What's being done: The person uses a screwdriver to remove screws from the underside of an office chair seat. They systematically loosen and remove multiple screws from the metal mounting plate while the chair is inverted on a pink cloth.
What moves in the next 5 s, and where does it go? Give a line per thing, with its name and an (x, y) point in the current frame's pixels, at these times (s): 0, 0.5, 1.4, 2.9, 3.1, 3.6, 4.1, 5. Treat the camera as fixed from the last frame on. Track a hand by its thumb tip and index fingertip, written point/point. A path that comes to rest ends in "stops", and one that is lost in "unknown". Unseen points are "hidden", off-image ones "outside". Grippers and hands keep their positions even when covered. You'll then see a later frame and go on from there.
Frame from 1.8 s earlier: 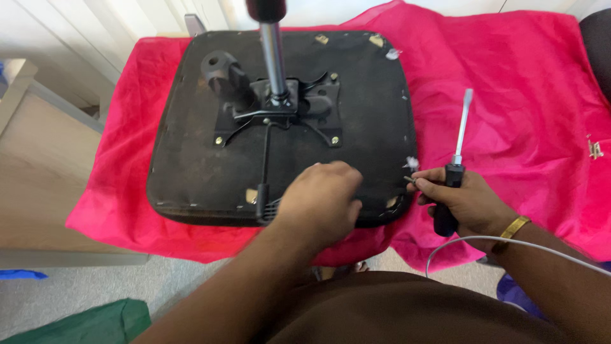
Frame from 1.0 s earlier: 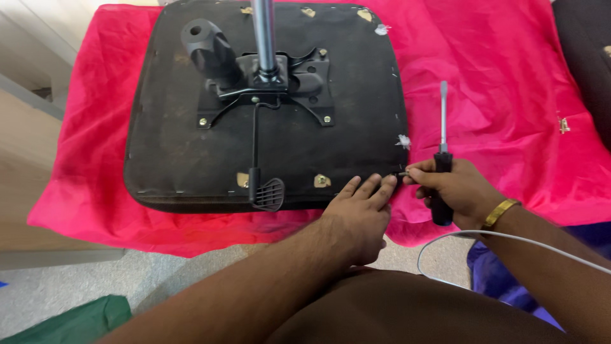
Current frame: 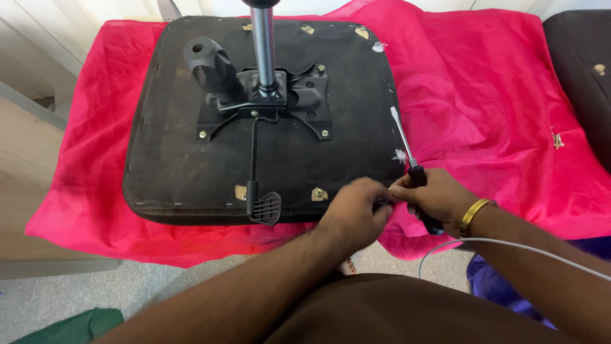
black-handled flathead screwdriver: (416, 172) (419, 177) (479, 167) (448, 147) (442, 153) (440, 155) (438, 148) (436, 148)
left hand: (391, 208)/(393, 200) (392, 192)/(390, 190) (390, 190)/(386, 187) (387, 194)/(389, 189) (385, 196)/(386, 192) (387, 203)/(390, 195) (387, 206)/(391, 197) (384, 210)/(391, 196)
right hand: (393, 191)/(394, 195) (394, 189)/(399, 200) (507, 183)/(504, 161) (455, 153)/(464, 127) (465, 156)/(449, 132) (478, 147)/(448, 127) (471, 142)/(444, 106) (468, 125)/(453, 108)

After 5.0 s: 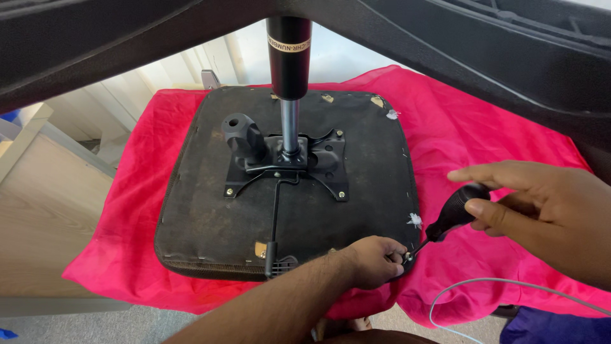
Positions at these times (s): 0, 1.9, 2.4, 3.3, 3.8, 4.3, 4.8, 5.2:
black-handled flathead screwdriver: (446, 223) (456, 229) (463, 227) (463, 233) (454, 235) (458, 232) (460, 232) (461, 241)
left hand: (399, 272)/(406, 257) (398, 262)/(393, 258) (400, 263)/(405, 259) (396, 263)/(399, 262) (397, 259)/(400, 257) (401, 261)/(405, 260) stops
right hand: (474, 205)/(460, 186) (492, 223)/(473, 190) (498, 224)/(496, 193) (504, 238)/(496, 205) (498, 244)/(472, 234) (487, 246)/(470, 218) (476, 241)/(467, 219) (498, 259)/(486, 238)

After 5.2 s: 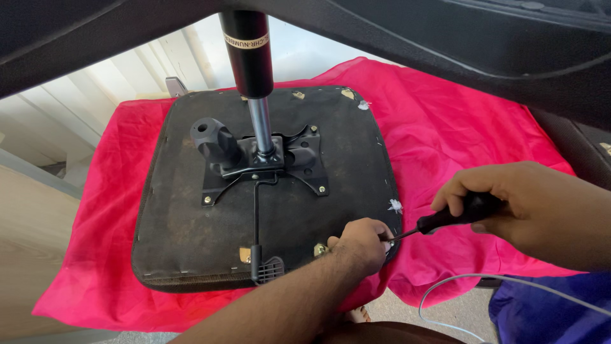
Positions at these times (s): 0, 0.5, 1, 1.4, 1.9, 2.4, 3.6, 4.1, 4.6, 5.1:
black-handled flathead screwdriver: (440, 220) (435, 220) (431, 227) (429, 220) (424, 214) (418, 218) (433, 205) (432, 212) (430, 213) (427, 209)
right hand: (476, 233)/(463, 214) (449, 237)/(433, 214) (438, 236)/(422, 213) (447, 229)/(448, 214) (440, 211)/(430, 198) (442, 201)/(422, 200) (477, 171)/(450, 174) (473, 185)/(454, 175) (474, 181)/(453, 177) (469, 180)/(447, 175)

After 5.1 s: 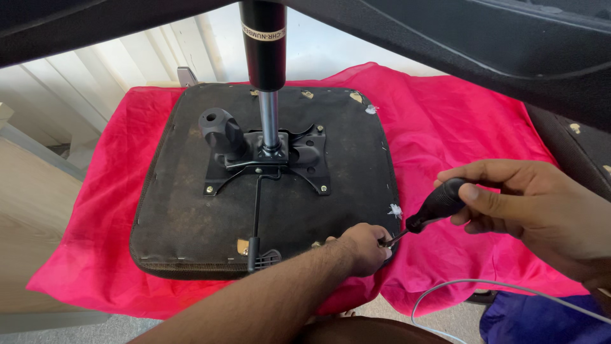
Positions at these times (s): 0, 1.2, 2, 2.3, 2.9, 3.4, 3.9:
black-handled flathead screwdriver: (426, 214) (434, 220) (434, 219) (428, 230) (424, 231) (432, 216) (433, 212)
right hand: (469, 188)/(447, 182) (473, 208)/(468, 197) (467, 199)/(482, 205) (456, 217)/(444, 206) (465, 213)/(445, 211) (481, 180)/(454, 193) (479, 179)/(458, 185)

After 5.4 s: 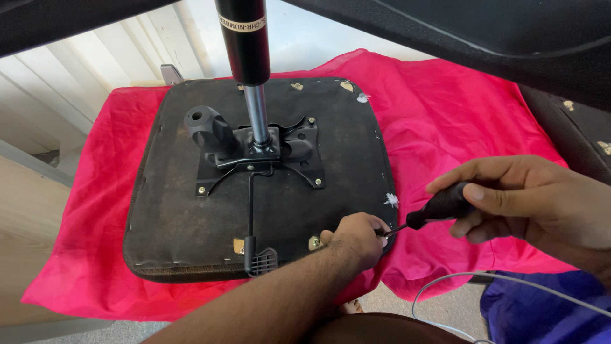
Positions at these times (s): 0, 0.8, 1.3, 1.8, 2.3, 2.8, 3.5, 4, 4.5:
black-handled flathead screwdriver: (427, 214) (430, 215) (443, 215) (438, 216) (435, 216) (438, 217) (439, 221) stops
left hand: (385, 242)/(388, 237) (387, 242)/(388, 235) (384, 239)/(388, 235) (383, 241)/(386, 235) (383, 241)/(386, 237) (380, 248)/(385, 232) (367, 251)/(386, 236) (379, 247)/(383, 237) (376, 245)/(385, 233)
right hand: (474, 189)/(448, 188) (470, 197)/(453, 189) (503, 225)/(488, 193) (480, 225)/(468, 198) (476, 226)/(467, 203) (465, 232)/(447, 203) (459, 236)/(440, 207) (467, 244)/(443, 220) (455, 244)/(446, 223)

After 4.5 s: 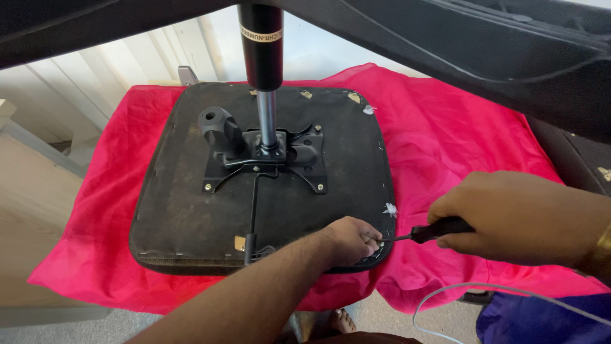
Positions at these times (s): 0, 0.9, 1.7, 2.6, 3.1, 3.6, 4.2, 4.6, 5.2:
black-handled flathead screwdriver: (428, 232) (417, 227) (419, 224) (416, 231) (421, 227) (415, 228) (415, 225) stops
right hand: (442, 251)/(436, 231) (420, 233)/(432, 223) (427, 238)/(442, 223) (428, 234)/(432, 226) (451, 254)/(432, 226) (430, 233)/(434, 228) (443, 231)/(425, 220) (428, 229)/(438, 221) (441, 228)/(437, 221)

